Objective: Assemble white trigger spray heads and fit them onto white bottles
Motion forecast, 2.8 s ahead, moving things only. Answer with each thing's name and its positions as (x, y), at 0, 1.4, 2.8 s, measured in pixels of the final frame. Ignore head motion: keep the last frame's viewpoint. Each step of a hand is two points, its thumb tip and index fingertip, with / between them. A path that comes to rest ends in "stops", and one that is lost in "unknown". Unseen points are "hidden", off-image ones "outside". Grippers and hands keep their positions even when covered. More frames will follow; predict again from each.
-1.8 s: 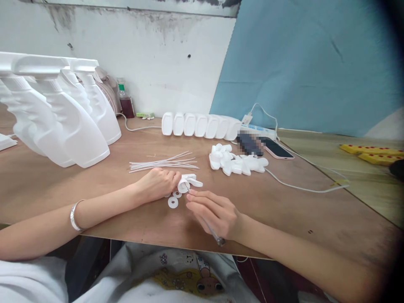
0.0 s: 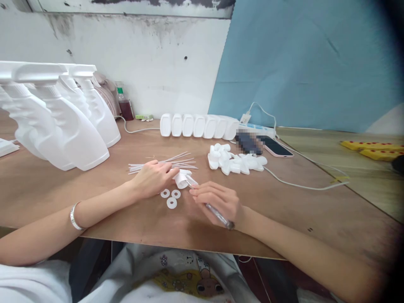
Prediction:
clear-handled screwdriver: (211, 207) (209, 183) (214, 190)
white trigger spray head: (182, 178) (181, 177) (200, 145)
white ring gasket: hidden (183, 194) (185, 204)
left hand: (175, 178)/(170, 174) (174, 178)/(170, 172) (197, 147)/(193, 150)
right hand: (199, 200)/(197, 205) (199, 182)/(203, 182) (203, 186)/(206, 186)

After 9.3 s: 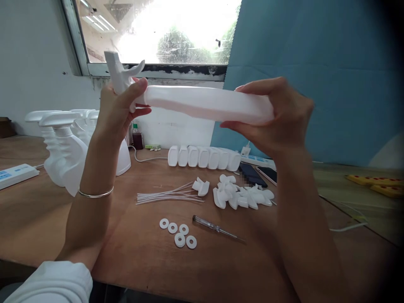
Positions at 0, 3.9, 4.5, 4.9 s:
white plastic bottle body: (208, 104) (162, 155) stops
white trigger spray head: (122, 76) hidden (176, 175) (164, 183)
thin white dip tube: hidden hidden (254, 112) (194, 106)
right hand: (223, 120)/(236, 94) (157, 102)/(155, 95) (191, 160)/(187, 165) (180, 143)/(178, 155)

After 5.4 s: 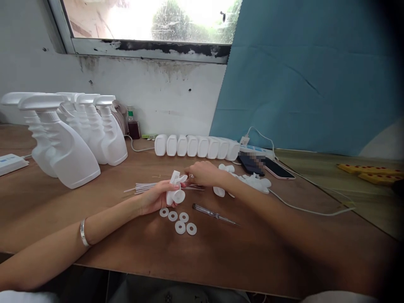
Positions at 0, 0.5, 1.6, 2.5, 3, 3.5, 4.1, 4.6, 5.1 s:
clear-handled screwdriver: (215, 215) (215, 215) (197, 208) (201, 214) (200, 216) (214, 197) (215, 191) (214, 191) (211, 194)
white trigger spray head: (202, 178) (205, 179) (213, 174) stops
white trigger spray head: (175, 189) (173, 188) (172, 183) (181, 188) (183, 186) (183, 186) (182, 187) (183, 190) (182, 194)
white ring gasket: (179, 197) (175, 194) (172, 186) (181, 191) (185, 190) (184, 190) (182, 189) (182, 194) (181, 201)
left hand: (180, 186)/(184, 187) (176, 184)/(179, 187) (177, 178)/(180, 184) (186, 183)/(184, 189) (186, 179)/(184, 191) (186, 180)/(183, 190) (186, 182)/(179, 193) (190, 185)/(183, 195) (190, 191)/(185, 197)
right hand: (188, 179)/(189, 177) (199, 175)/(199, 171) (201, 204)/(202, 201) (211, 234)/(210, 237) (204, 229)/(203, 232) (216, 204)/(221, 201) (224, 191)/(229, 190) (222, 186)/(226, 188) (217, 187)/(222, 190)

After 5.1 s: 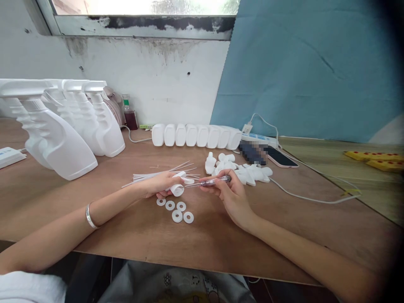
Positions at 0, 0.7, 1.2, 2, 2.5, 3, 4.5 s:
clear-handled screwdriver: (208, 183) (206, 188) (204, 192) (182, 196) stops
white trigger spray head: (179, 184) (179, 184) (180, 177) (189, 181) (208, 175) (223, 140) (229, 158)
white ring gasket: (179, 191) (181, 203) stops
left hand: (187, 181)/(182, 187) (186, 184)/(183, 184) (183, 171)/(181, 177) (187, 173)/(191, 188) (188, 178)/(196, 192) (190, 182)/(192, 191) (153, 111)/(154, 111)
right hand: (215, 176)/(220, 179) (212, 180)/(218, 181) (211, 181)/(217, 181) (198, 196)/(202, 179) (209, 180)/(214, 173) (223, 139)/(228, 134) (194, 192)/(191, 188)

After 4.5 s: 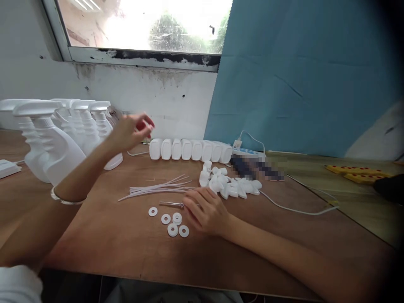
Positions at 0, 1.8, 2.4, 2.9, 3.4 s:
white spray bottle with trigger head: (58, 151) hidden (178, 156) (180, 160) (180, 162)
right hand: (189, 204)/(186, 201) (187, 223)/(206, 179) (195, 200)/(196, 179) (197, 191)/(198, 174) (197, 200)/(207, 185)

